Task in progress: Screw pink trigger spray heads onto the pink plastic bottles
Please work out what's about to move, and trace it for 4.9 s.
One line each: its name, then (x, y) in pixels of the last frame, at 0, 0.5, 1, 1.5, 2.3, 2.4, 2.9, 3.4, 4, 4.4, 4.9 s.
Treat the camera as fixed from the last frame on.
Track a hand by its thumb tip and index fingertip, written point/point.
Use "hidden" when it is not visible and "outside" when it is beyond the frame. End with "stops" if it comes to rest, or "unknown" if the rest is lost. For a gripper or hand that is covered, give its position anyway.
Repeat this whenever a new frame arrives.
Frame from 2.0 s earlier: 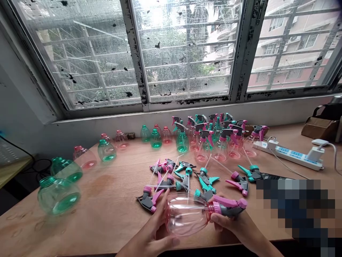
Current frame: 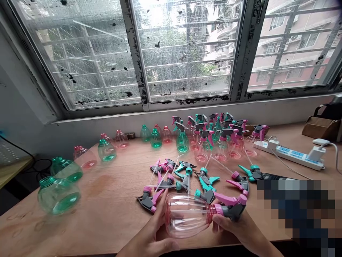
right hand: (212, 214)/(209, 221) (212, 212)/(211, 221) (213, 213)/(214, 226) (212, 214)/(213, 229) (212, 214)/(210, 224) (212, 214)/(210, 224) (212, 214)/(212, 216) (212, 215)/(211, 217) (211, 215)/(215, 226) (211, 216)/(216, 225) (211, 215)/(213, 219)

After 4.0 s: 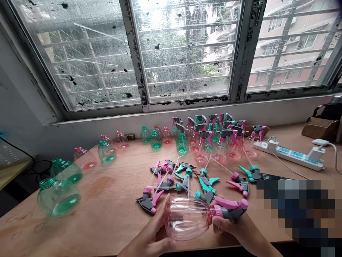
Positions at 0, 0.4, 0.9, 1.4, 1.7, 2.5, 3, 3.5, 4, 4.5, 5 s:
right hand: (211, 217)/(215, 227) (211, 217)/(216, 226) (211, 216)/(213, 220) (211, 216)/(210, 214) (211, 216)/(212, 218) (211, 216)/(214, 222) (211, 213)/(208, 213) (211, 215)/(211, 215) stops

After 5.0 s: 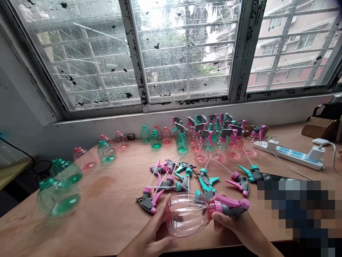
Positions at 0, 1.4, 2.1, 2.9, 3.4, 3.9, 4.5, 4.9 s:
right hand: (212, 212)/(211, 215) (211, 213)/(210, 213) (211, 214)/(211, 214) (211, 215)/(210, 213) (211, 216)/(213, 222) (212, 214)/(211, 216) (211, 216)/(212, 216) (211, 215)/(212, 220)

